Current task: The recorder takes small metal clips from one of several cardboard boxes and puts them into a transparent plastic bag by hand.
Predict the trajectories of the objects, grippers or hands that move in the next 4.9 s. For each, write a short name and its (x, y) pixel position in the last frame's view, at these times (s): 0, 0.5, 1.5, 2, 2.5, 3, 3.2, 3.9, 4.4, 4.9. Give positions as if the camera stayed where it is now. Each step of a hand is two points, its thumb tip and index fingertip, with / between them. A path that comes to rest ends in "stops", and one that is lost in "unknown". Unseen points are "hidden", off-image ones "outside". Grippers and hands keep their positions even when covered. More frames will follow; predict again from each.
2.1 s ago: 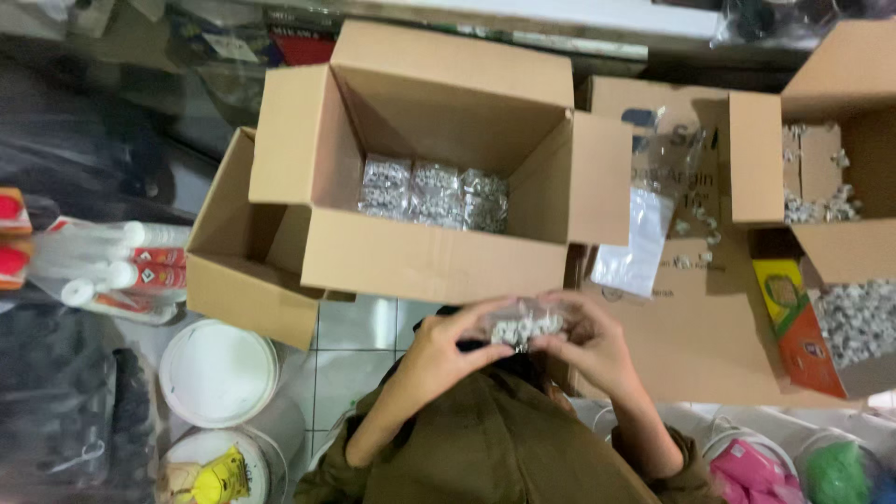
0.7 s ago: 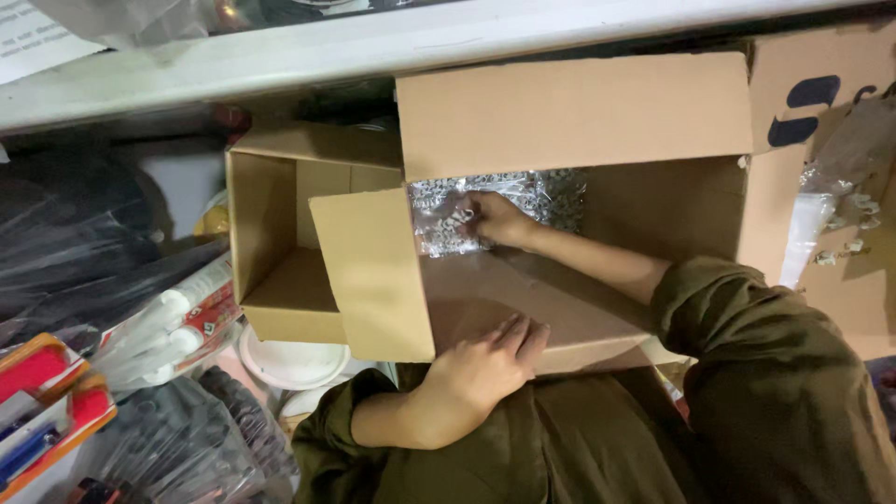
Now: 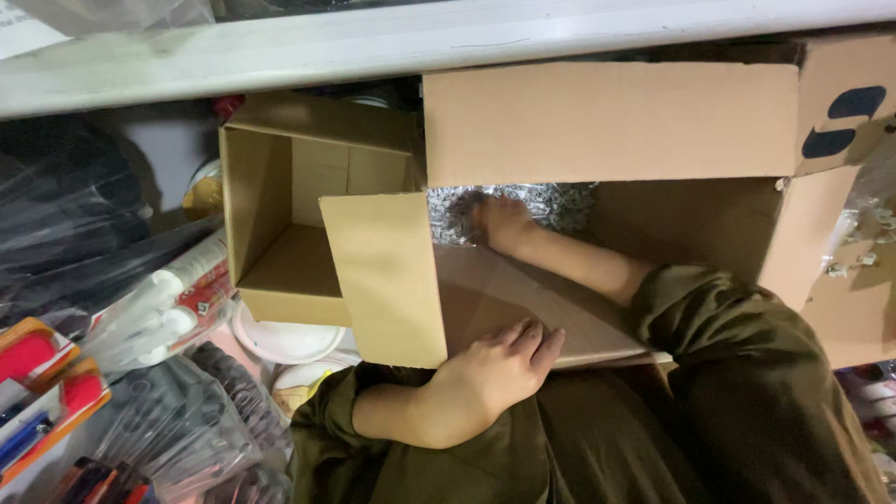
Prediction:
clear bag filled with clips: (454, 218) (453, 222) (457, 224) (454, 228) (450, 227) (463, 255) stops
pack of empty plastic bags: (826, 252) (826, 252) (826, 252) (826, 252) (826, 252) (826, 252) (826, 252) (750, 261) (745, 275) (728, 321)
large open cardboard box: (595, 238) (595, 238) (595, 238) (595, 238) (595, 238) (591, 246) (596, 261) (533, 312) (643, 388) (643, 388)
left hand: (524, 366)/(550, 328) (519, 369)/(551, 325) (529, 368)/(557, 329) (523, 375)/(556, 333) (526, 366)/(558, 328) (553, 378)/(562, 326) (569, 369)/(578, 334) (503, 370)/(496, 339) (625, 376)/(646, 356) (750, 357)/(711, 329)
right hand: (469, 242)/(482, 229) (469, 226)/(472, 213) (479, 234)/(470, 219) (464, 225)/(471, 222) (466, 238)/(439, 229) (615, 306)/(606, 262) (732, 339)/(738, 319) (692, 327)/(731, 285) (692, 342)/(728, 308) (716, 406)/(722, 377)

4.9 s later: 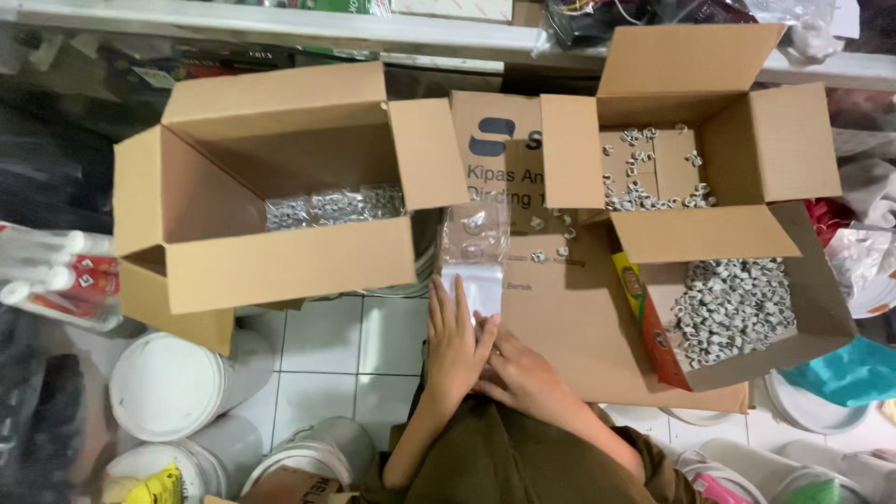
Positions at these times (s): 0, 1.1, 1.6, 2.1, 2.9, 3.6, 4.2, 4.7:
pack of empty plastic bags: (472, 280) (497, 313) (490, 317) (493, 322) (488, 313) stops
left hand: (497, 321)/(453, 279) (514, 356)/(480, 298) (509, 348)/(477, 291) (515, 342)/(474, 290) (512, 334)/(466, 285) stops
right hand: (480, 381)/(476, 340) (545, 267)/(552, 254) (527, 280)/(530, 278) (518, 320)/(507, 302) (513, 344)/(493, 299) (503, 315)/(498, 297) (504, 310)/(500, 300) (522, 306)/(519, 285)

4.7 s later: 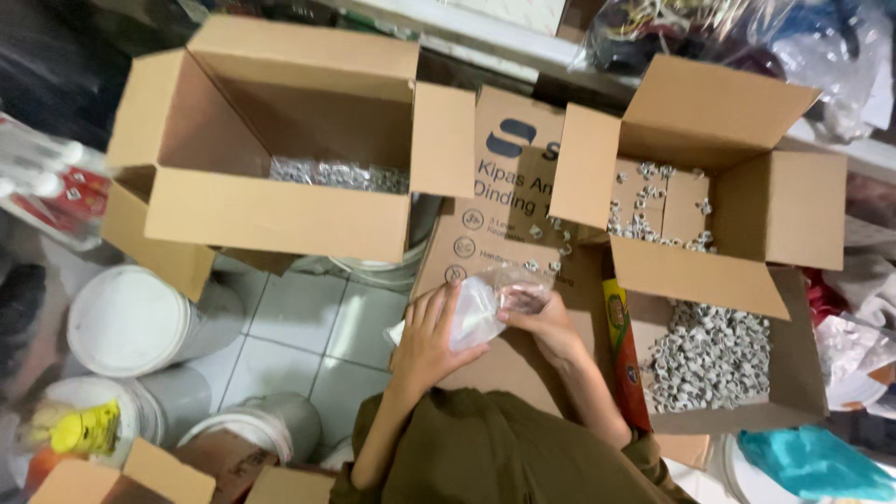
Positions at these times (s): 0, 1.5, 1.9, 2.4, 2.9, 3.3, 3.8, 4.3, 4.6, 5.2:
pack of empty plastic bags: (470, 312) (499, 184) (499, 169) (492, 177) stops
single transparent plastic bag: (518, 297) (503, 316) (508, 304) (525, 291) (498, 299) (486, 317) (474, 317) (475, 319) (487, 318) (488, 333)
left hand: (487, 345)/(455, 279) (513, 222)/(472, 173) (518, 220)/(476, 172) (528, 261)/(517, 218) (492, 322)/(486, 315) (483, 326)/(473, 331) (474, 320)/(459, 318) (488, 345)/(469, 284) (498, 354)/(500, 290) (501, 351)/(499, 306)
right hand: (502, 316)/(504, 294) (552, 309)/(557, 301) (560, 305)/(563, 299) (555, 301)/(557, 289) (541, 304)/(557, 282) (526, 313)/(526, 302) (510, 332)/(512, 310) (511, 330)/(494, 304) (503, 336)/(492, 323) (491, 364)/(487, 323)

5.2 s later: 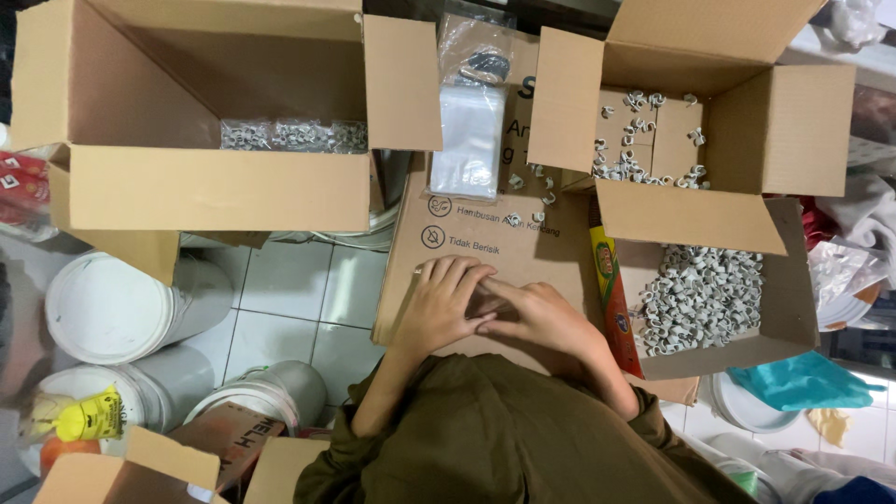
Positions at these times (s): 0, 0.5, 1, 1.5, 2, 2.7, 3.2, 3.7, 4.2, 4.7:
single transparent plastic bag: (479, 298) (468, 299) (459, 324) (463, 317) (467, 313) (481, 294) (482, 288) (483, 284) stops
left hand: (494, 315)/(488, 269) (479, 319)/(480, 274) (467, 340)/(496, 312) (463, 333)/(489, 300) (484, 342)/(496, 285) (494, 294)/(510, 269) (496, 291)/(511, 263) (495, 289)/(506, 262) (492, 290)/(505, 262) (497, 282)/(510, 256)
right hand: (485, 330)/(478, 288) (498, 337)/(485, 313) (487, 347)/(474, 326) (488, 337)/(485, 329) (488, 321)/(484, 307) (676, 143)/(682, 107) (602, 202)/(593, 142) (589, 191)/(571, 150) (590, 208)/(581, 172) (611, 196)/(594, 158)

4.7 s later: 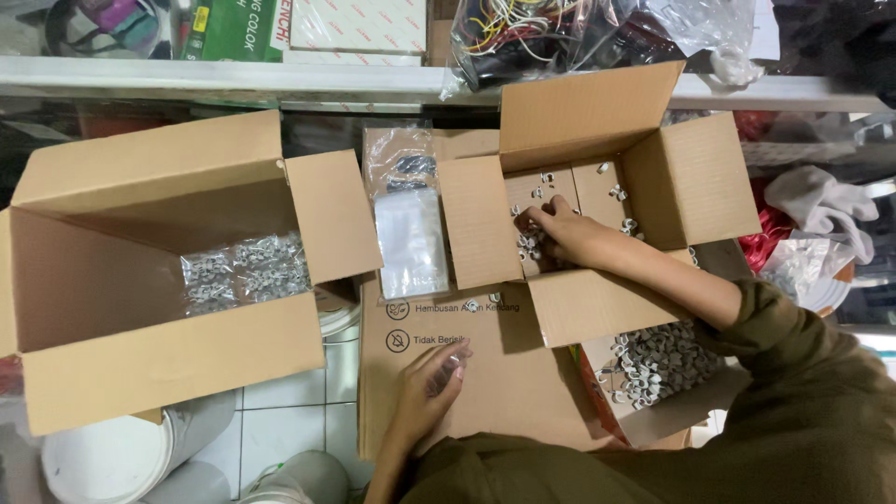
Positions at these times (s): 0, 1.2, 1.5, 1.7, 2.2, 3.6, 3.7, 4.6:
single transparent plastic bag: (445, 371) (444, 375) (445, 379) (446, 381) (437, 381) (406, 380) stops
handful of small metal clips: (546, 231) (586, 224) (575, 326) (532, 417) (486, 323) (471, 308) stops
left hand: (458, 371)/(465, 342) (461, 373)/(465, 345) (460, 381)/(463, 349) (461, 382)/(463, 354) (455, 377)/(456, 349) (416, 367)/(414, 352) (416, 369)/(414, 351) (422, 365)/(422, 349)
right hand: (554, 250)/(529, 217) (573, 232)/(583, 222) (577, 322)/(587, 316) (536, 416)/(547, 406) (495, 311)/(490, 297) (457, 360)/(441, 336) (465, 376)/(448, 360) (487, 354)/(505, 308)

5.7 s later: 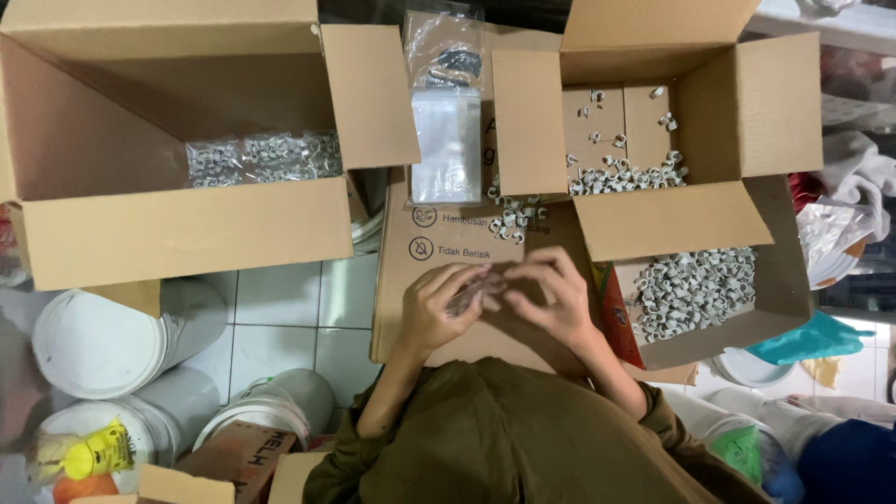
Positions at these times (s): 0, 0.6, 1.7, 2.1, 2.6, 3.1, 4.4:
single transparent plastic bag: (470, 293) (473, 308) (484, 314) (478, 309) stops
left hand: (480, 291)/(483, 268) (497, 335)/(491, 272) (503, 356)/(499, 275) (502, 337)/(494, 282) (495, 329)/(485, 278) stops
right hand: (506, 293)/(512, 268) (505, 319)/(504, 307) (508, 353)/(500, 339) (504, 341)/(503, 326) (515, 257)/(519, 231) (509, 253)/(514, 239) (528, 279)/(527, 263)

